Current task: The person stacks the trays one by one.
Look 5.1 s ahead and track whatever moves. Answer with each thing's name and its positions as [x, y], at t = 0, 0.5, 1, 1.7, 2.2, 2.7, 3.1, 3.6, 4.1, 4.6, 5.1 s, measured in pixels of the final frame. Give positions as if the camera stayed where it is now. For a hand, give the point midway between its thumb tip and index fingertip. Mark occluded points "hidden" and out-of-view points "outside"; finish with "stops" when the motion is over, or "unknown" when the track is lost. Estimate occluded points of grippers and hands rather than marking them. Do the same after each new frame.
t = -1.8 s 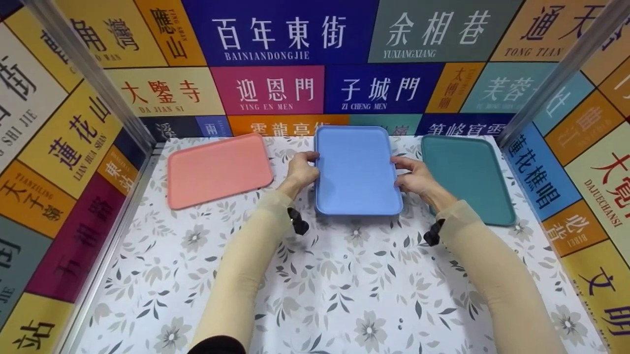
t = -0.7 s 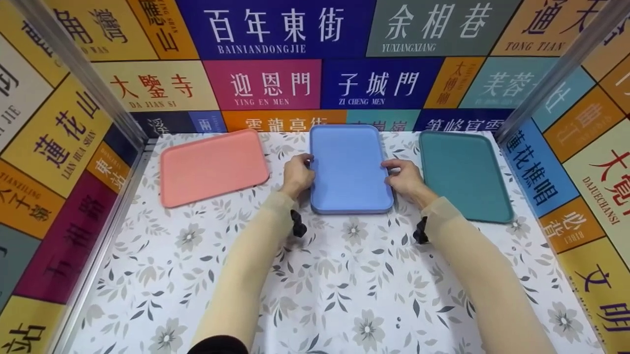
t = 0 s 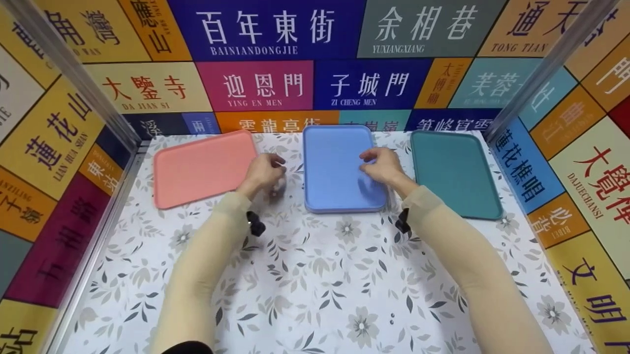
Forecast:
pink tray: [206, 169] [206, 169] [206, 169] [206, 169] [209, 170] [215, 171] [219, 172] [222, 166] [225, 154] [234, 149] [244, 149]
left hand: [291, 162] [254, 158] [197, 166] [162, 181] [163, 184] [169, 186] [176, 182] [179, 176] [181, 168] [193, 167] [203, 167]
right hand: [367, 158] [323, 155] [294, 157] [265, 165] [264, 168] [274, 164] [280, 160] [284, 150] [289, 143] [278, 148] [281, 152]

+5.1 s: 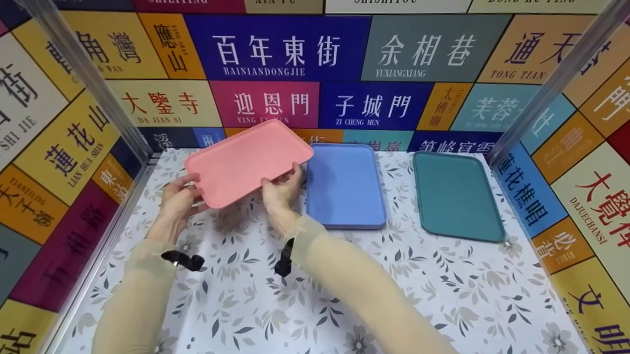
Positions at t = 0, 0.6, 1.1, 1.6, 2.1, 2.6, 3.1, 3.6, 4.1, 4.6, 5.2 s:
pink tray: [249, 163] [255, 163] [257, 168] [246, 185] [257, 189] [284, 183] [311, 181] [334, 179] [347, 182] stops
left hand: [209, 178] [218, 182] [206, 172] [219, 169] [231, 175] [254, 173] [280, 172] [303, 170] [318, 175] stops
right hand: [285, 167] [292, 163] [300, 164] [295, 171] [308, 170] [331, 163] [354, 163] [375, 164] [386, 167] stops

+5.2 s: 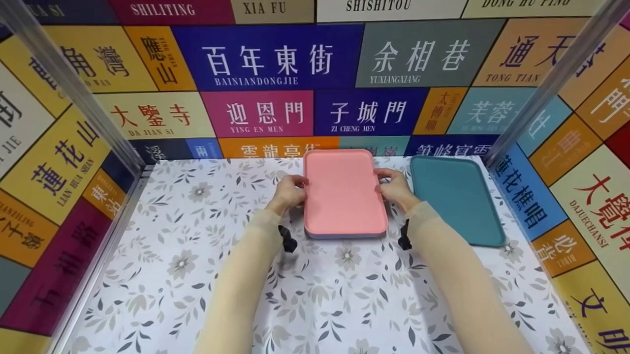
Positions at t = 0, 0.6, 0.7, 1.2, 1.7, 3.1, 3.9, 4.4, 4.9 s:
left hand: [313, 185] [313, 184] [313, 183] [316, 180] [339, 179] [420, 210] [424, 217] [422, 221] [421, 206]
right hand: [381, 176] [379, 176] [379, 176] [382, 177] [405, 177] [493, 200] [499, 215] [499, 221] [496, 209]

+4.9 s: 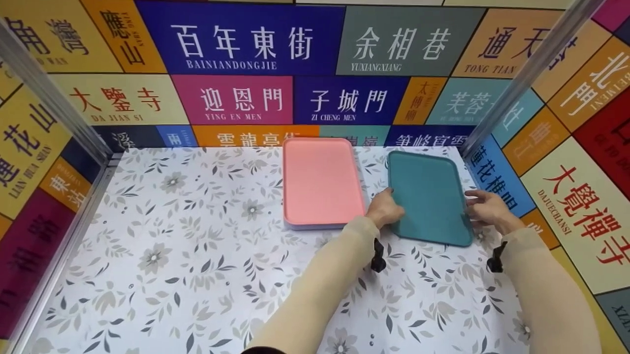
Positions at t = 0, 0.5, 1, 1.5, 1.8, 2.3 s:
dark green tray: [428, 198] [435, 204] [432, 196] [423, 189] [413, 183] hidden
left hand: [400, 196] [403, 193] [398, 186] [390, 183] [379, 179] unknown
right hand: [470, 198] [475, 205] [473, 197] [465, 189] [455, 182] unknown

